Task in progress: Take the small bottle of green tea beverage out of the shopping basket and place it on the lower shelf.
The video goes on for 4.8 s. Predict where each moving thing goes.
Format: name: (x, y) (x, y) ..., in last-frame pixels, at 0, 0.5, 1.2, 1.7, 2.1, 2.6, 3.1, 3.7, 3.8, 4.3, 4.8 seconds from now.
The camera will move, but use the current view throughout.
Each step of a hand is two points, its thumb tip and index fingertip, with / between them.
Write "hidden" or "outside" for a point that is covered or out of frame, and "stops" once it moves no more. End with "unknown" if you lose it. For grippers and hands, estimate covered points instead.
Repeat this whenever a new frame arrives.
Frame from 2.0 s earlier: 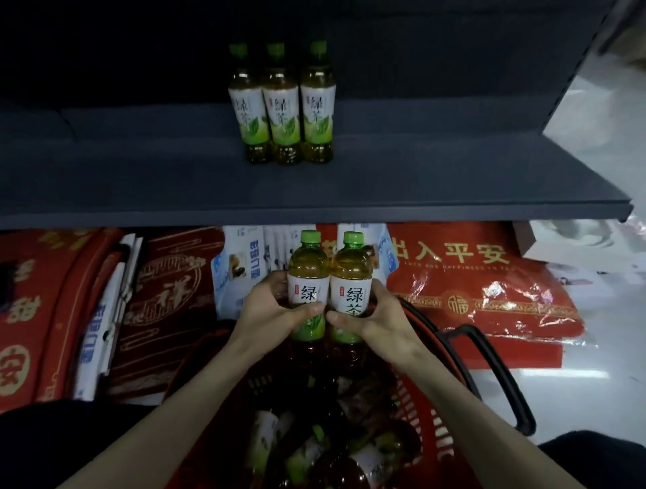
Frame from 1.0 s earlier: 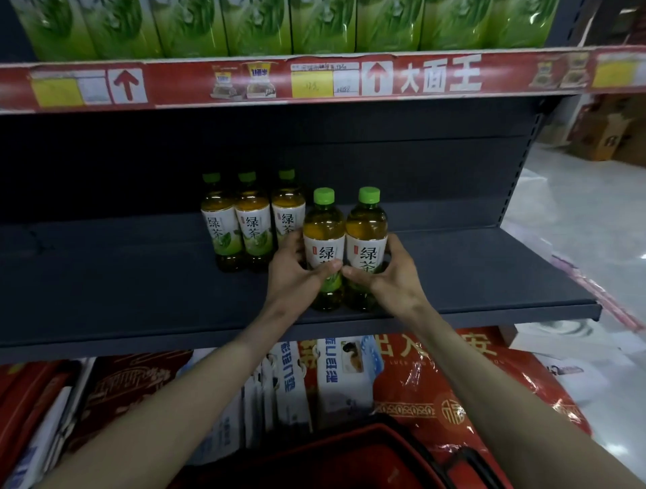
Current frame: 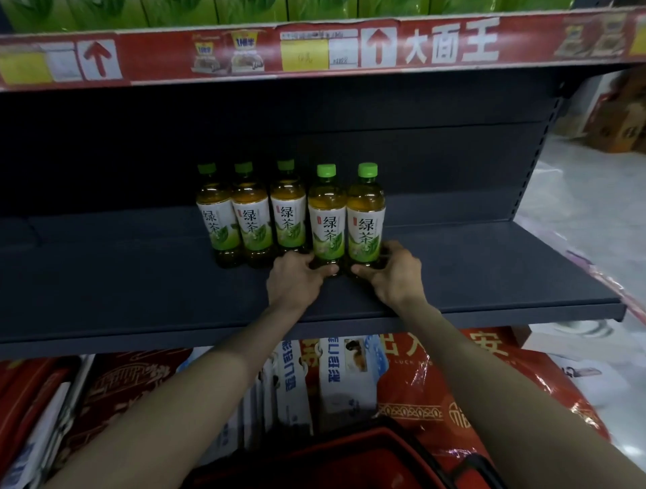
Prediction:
small green tea bottle: (365, 221) (359, 213) stops
small green tea bottle: hidden hidden hidden hidden hidden outside outside outside outside (312, 488) (335, 455)
left hand: (338, 265)/(324, 257) (331, 254)/(320, 250) (317, 263)/(310, 250) outside/(283, 475) outside outside outside outside outside outside/(270, 457) (296, 469)/(286, 421)
right hand: (353, 268)/(374, 247) (346, 254)/(369, 237) (352, 275)/(364, 258) (285, 488)/(277, 470) outside outside outside outside outside/(324, 481) outside/(320, 465) (325, 461)/(338, 425)

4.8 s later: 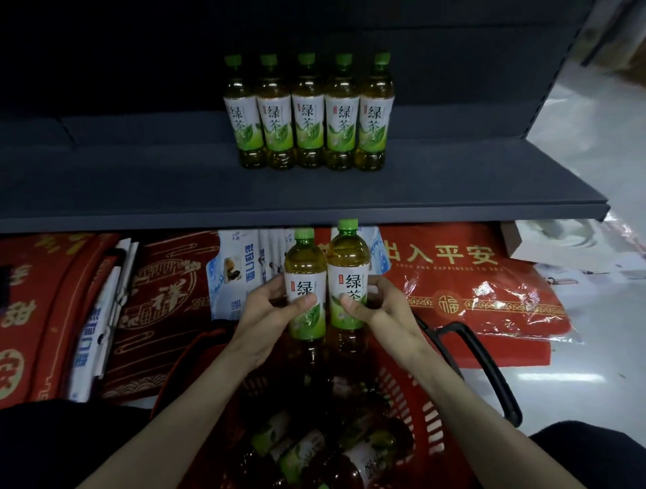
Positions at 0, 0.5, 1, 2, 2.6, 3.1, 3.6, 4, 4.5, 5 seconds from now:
small green tea bottle: (306, 295) (376, 173) (416, 128) (415, 119) (410, 116) stops
small green tea bottle: (348, 287) (416, 171) (450, 136) (448, 126) (440, 120) (439, 116) stops
left hand: (318, 299)/(309, 275) (381, 178)/(373, 155) (417, 137)/(412, 111) (418, 159)/(393, 151) (411, 153)/(395, 156) (406, 153)/(390, 149) (392, 198)/(391, 182) (334, 305)/(336, 291) (287, 408)/(287, 394) (304, 463)/(296, 443)
right hand: (340, 296)/(350, 279) (411, 183)/(419, 169) (445, 146)/(460, 129) (438, 161)/(456, 147) (432, 153)/(450, 141) (428, 153)/(448, 136) (405, 202)/(407, 192) (349, 304)/(349, 293) (367, 443)/(357, 422) (372, 460)/(352, 444)

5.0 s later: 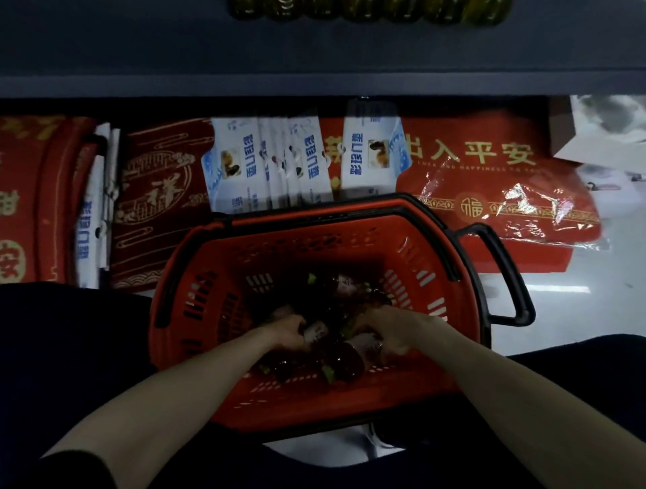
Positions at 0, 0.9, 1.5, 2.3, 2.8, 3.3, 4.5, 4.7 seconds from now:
small green tea bottle: (308, 337) (299, 299) (314, 258) (352, 171) outside outside outside outside
small green tea bottle: (365, 350) (349, 296) (358, 260) (407, 173) outside outside outside outside
left hand: (311, 350)/(303, 334) (298, 321)/(290, 292) (318, 269)/(320, 241) (373, 182)/(360, 148) outside outside (582, 11)/outside outside
right hand: (376, 350)/(357, 337) (354, 320)/(345, 283) (351, 269)/(344, 258) (393, 181)/(406, 144) outside outside (595, 19)/outside (596, 9)/outside

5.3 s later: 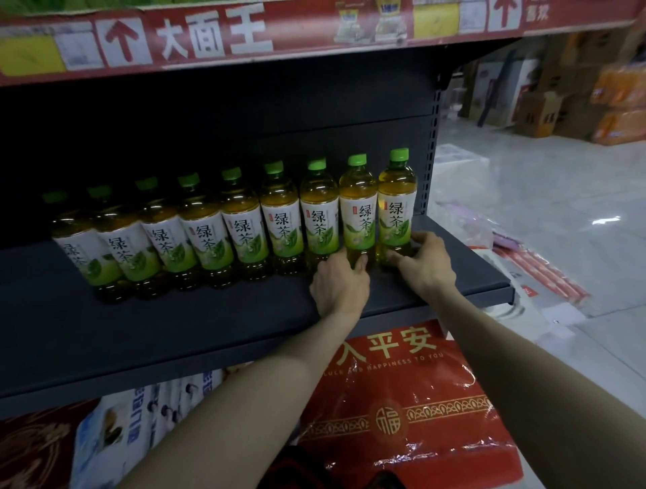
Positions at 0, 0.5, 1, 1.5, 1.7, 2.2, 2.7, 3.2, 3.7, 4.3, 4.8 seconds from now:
left hand: (364, 255)/(357, 253) (365, 258)/(354, 253) (363, 259)/(352, 252) (322, 290)/(318, 269) (251, 364)/(250, 337) outside outside outside outside outside (47, 477)/(29, 423)
right hand: (387, 249)/(411, 234) (386, 245)/(403, 231) (387, 245)/(403, 229) (372, 282)/(385, 266) (309, 350)/(319, 328) outside outside outside outside outside (147, 440)/(91, 407)

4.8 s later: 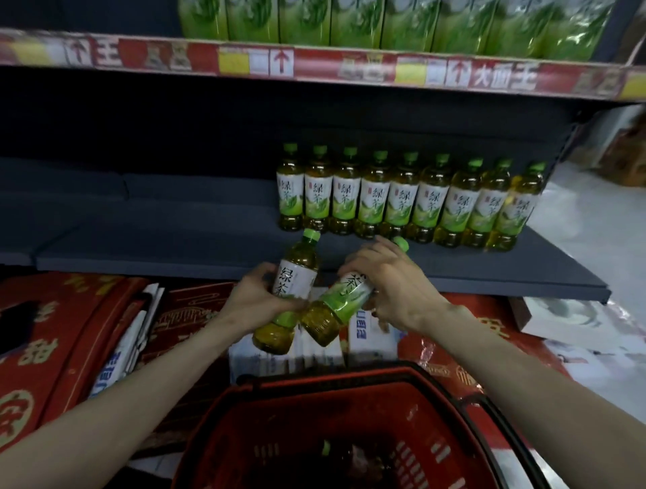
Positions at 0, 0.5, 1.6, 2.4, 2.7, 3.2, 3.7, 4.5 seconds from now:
small green tea bottle: (290, 290) (290, 219) (280, 206) (284, 202) (286, 199) stops
small green tea bottle: (350, 293) (335, 230) (319, 211) (319, 206) (319, 203) (318, 202) (313, 188) (313, 188)
left hand: (309, 307)/(288, 278) (315, 234)/(281, 211) (305, 231)/(268, 199) (287, 241)/(272, 225) (288, 237)/(274, 220) (287, 237)/(275, 219) (326, 300)/(332, 291) outside
right hand: (370, 302)/(343, 274) (347, 229)/(319, 220) (335, 231)/(303, 211) (308, 239)/(326, 226) (309, 235)/(327, 225) (311, 236)/(326, 224) (343, 314)/(336, 309) outside/(369, 480)

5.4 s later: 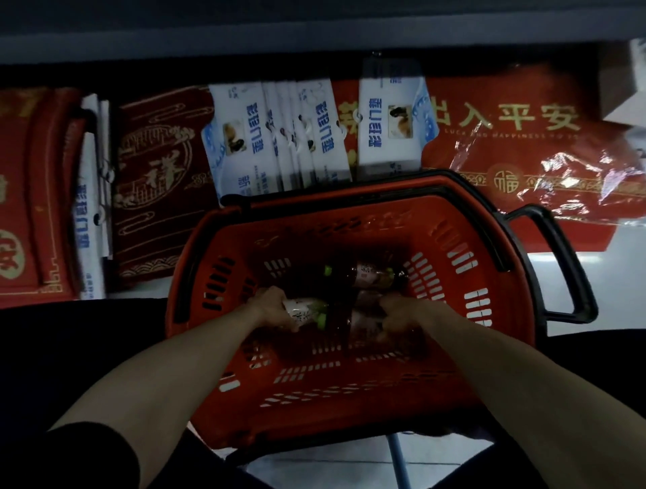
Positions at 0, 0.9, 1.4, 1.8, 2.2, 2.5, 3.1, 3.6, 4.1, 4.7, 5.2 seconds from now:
small green tea bottle: (301, 314) (305, 216) outside outside outside outside outside outside outside outside outside
small green tea bottle: (363, 325) (373, 209) outside outside outside outside outside outside outside outside outside
left hand: (298, 333)/(287, 312) (311, 209)/(303, 165) outside outside outside outside outside outside outside (366, 120)/(371, 112) (336, 264)/(340, 262)
right hand: (382, 331)/(370, 302) (380, 245)/(377, 209) (420, 25)/outside outside outside outside outside outside outside (397, 123)/(391, 110) (395, 244)/(386, 233)

